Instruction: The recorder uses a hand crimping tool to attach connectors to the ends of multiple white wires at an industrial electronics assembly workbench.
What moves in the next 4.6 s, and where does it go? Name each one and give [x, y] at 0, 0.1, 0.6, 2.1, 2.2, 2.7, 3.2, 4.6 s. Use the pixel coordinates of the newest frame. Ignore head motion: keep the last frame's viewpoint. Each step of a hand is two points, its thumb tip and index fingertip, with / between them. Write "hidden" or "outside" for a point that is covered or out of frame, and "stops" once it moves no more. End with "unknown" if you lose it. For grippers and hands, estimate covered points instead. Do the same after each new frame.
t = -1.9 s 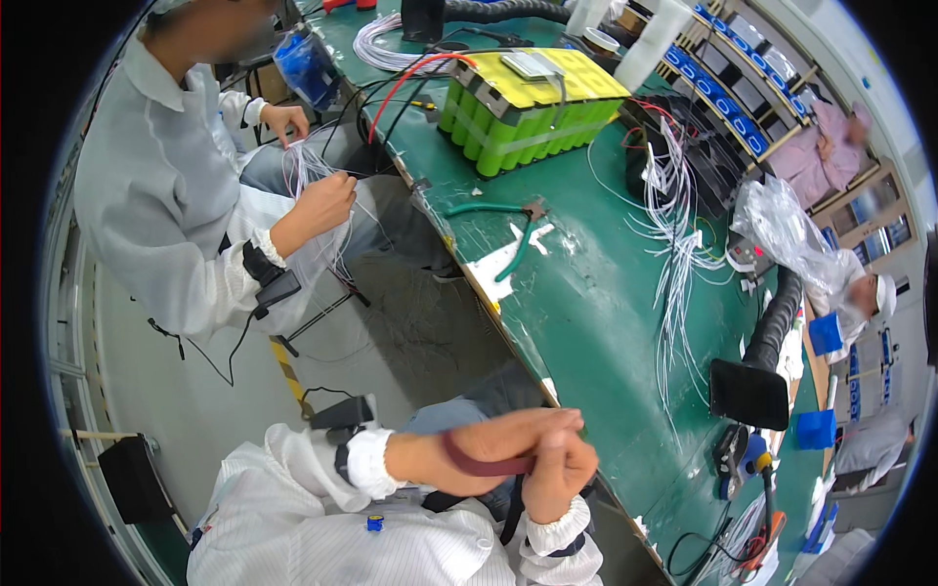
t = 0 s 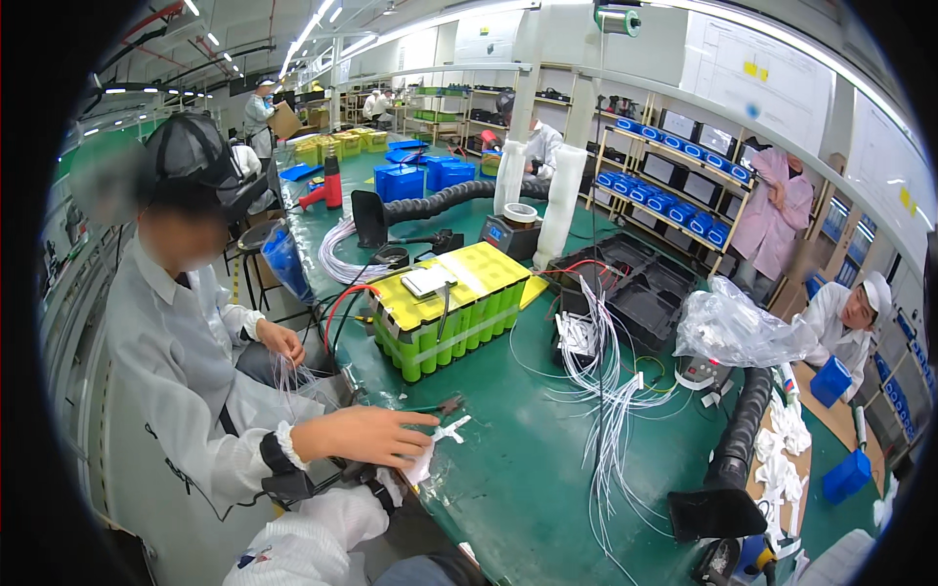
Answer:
left hand: [371, 432]/[382, 416] [390, 439]/[400, 424] [430, 459]/[440, 444] [421, 433]/[428, 417] [410, 424]/[418, 407] [385, 361]/[394, 340] [428, 427]/[431, 409] [626, 438]/[621, 438]
right hand: outside/[483, 576] [472, 585]/[484, 575] outside/[485, 577] outside outside unknown

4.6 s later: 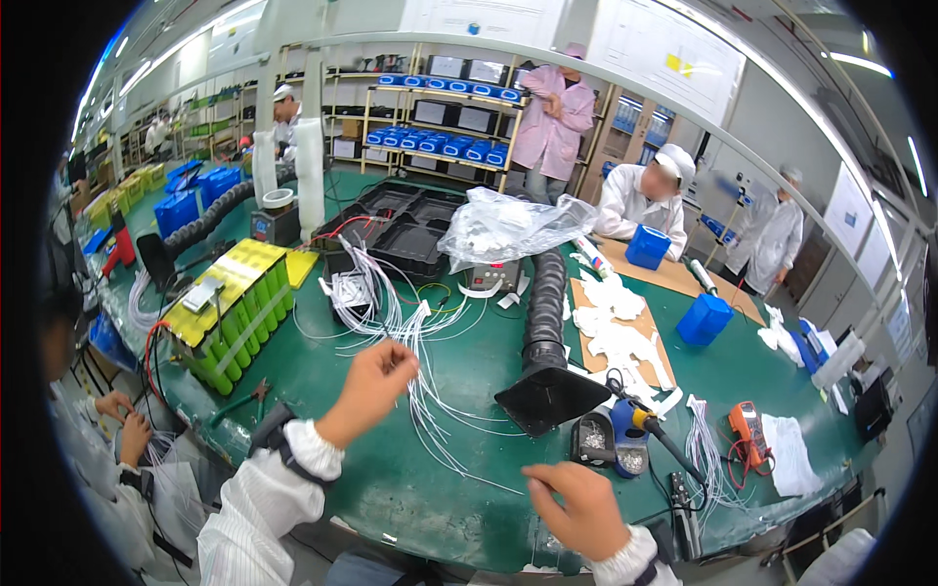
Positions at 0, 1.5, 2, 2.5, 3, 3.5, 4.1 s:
white wire harness with one red wire: [421, 396] [487, 279] [481, 454] [488, 458] [497, 456] [553, 448] [526, 395]
left hand: [417, 364]/[415, 366] [429, 182]/[441, 180] [519, 359]/[530, 325] [514, 372]/[512, 358] [545, 377]/[544, 369] [514, 382]/[526, 368] [462, 308]/[465, 300]
right hand: [538, 485]/[532, 474] [485, 463]/[478, 454] [595, 421]/[614, 400] [521, 385]/[518, 372] [523, 396]/[493, 381] [509, 387]/[524, 386] [542, 389]/[525, 407]

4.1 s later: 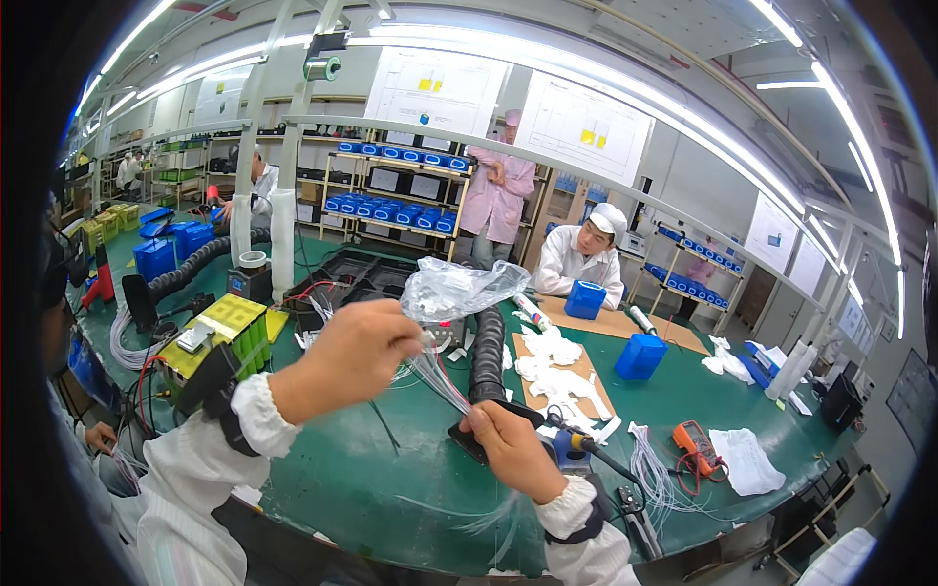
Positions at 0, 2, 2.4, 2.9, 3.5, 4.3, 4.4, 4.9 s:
white wire harness with one red wire: [462, 407] [412, 481] [402, 496] [425, 502] stops
black and grey crimping/stripping pliers: [636, 520] [636, 520] [636, 520] [636, 520] [636, 520] [636, 520] [636, 520] [655, 530]
left hand: [412, 347]/[414, 341] [340, 459]/[342, 468] [322, 471]/[317, 461] [431, 478]/[432, 473] [378, 425]/[377, 422] [358, 424]/[354, 430] [368, 427]/[364, 432] [421, 473]/[419, 468]
right hand: [477, 407]/[467, 426] [464, 484]/[478, 498] [469, 496]/[470, 489] [474, 482]/[473, 480] [472, 484]/[472, 482] [535, 530]/[538, 524] [610, 530]/[616, 529] [646, 550]/[669, 531]

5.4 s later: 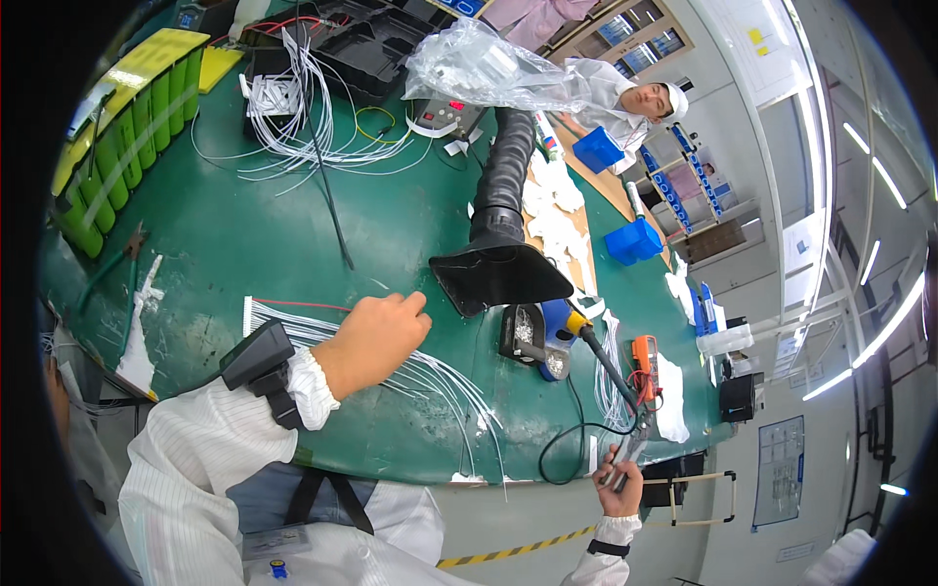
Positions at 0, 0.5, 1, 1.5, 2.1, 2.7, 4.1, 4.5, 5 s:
black and grey crimping/stripping pliers: [626, 451] [692, 418] [471, 308] [451, 313] [443, 311] [442, 309] [439, 308] [436, 307] [424, 310]
left hand: [402, 336]/[409, 331] [449, 319]/[445, 312] [430, 307]/[432, 302] [390, 318]/[406, 306] [391, 303]/[411, 295] [392, 302]/[411, 295] [395, 303]/[405, 299] [398, 297]/[403, 298] [397, 299]/[403, 312]
right hand: [617, 463]/[614, 448] [655, 421]/[660, 391] [467, 346]/[495, 276] [453, 354]/[477, 285] [444, 357]/[469, 287] [443, 355]/[468, 287] [435, 351]/[460, 291] [427, 351]/[454, 291] [412, 356]/[433, 309]

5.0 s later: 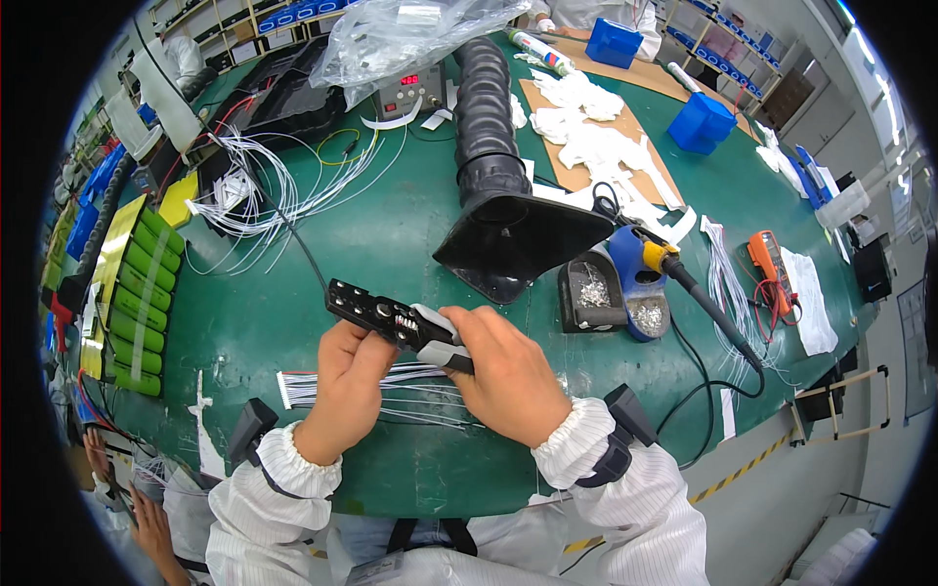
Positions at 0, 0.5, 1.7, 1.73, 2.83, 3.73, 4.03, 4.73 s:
white wire harness with one red wire: [403, 391] [414, 397] [439, 387] [439, 387] [424, 387] [417, 398] stops
black and grey crimping/stripping pliers: [416, 330] [412, 341] [505, 276] [504, 275] [471, 324] [432, 352] stops
left hand: [388, 327]/[403, 337] [380, 327]/[380, 356] [438, 362]/[440, 342] [445, 377]/[448, 358] [424, 360]/[431, 351] [402, 384]/[391, 348] [403, 388]/[409, 360] [404, 371]/[409, 360]
right hand: [455, 371]/[452, 313] [422, 378]/[434, 347] [499, 312]/[511, 283] [498, 313]/[511, 283] [515, 356]/[494, 283] [486, 354]/[471, 297] stops

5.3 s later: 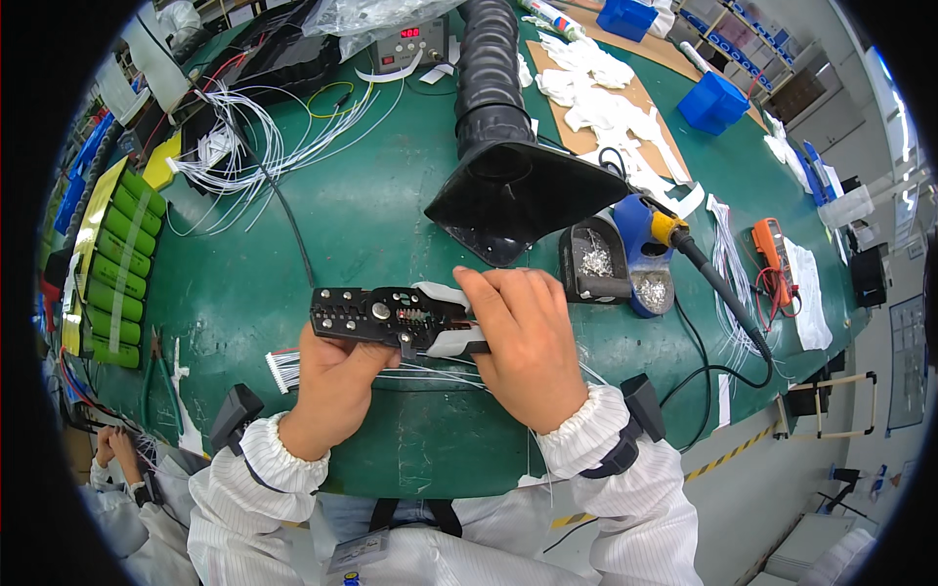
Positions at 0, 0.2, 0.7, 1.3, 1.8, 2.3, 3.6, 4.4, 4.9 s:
white wire harness with one red wire: [402, 368] [402, 367] [407, 359] [401, 344] [409, 339] [397, 350] [397, 358] stops
black and grey crimping/stripping pliers: [418, 319] [416, 325] [402, 323] [588, 233] [542, 246] [455, 309] [430, 318] [427, 318] [424, 323]
left hand: [383, 330]/[396, 316] [386, 335]/[410, 324] [367, 326]/[375, 347] [358, 322]/[350, 357] [470, 396]/[478, 374] [431, 338]/[442, 341] [402, 340]/[411, 334] [399, 340]/[412, 320] [402, 333]/[420, 325]
right hand: [486, 329]/[470, 269] [474, 347]/[463, 296] [440, 366]/[442, 325] [543, 259]/[525, 245] [520, 269]/[538, 236] [512, 330]/[487, 257] [494, 321]/[479, 256] [500, 324]/[475, 259] [489, 336]/[474, 286]

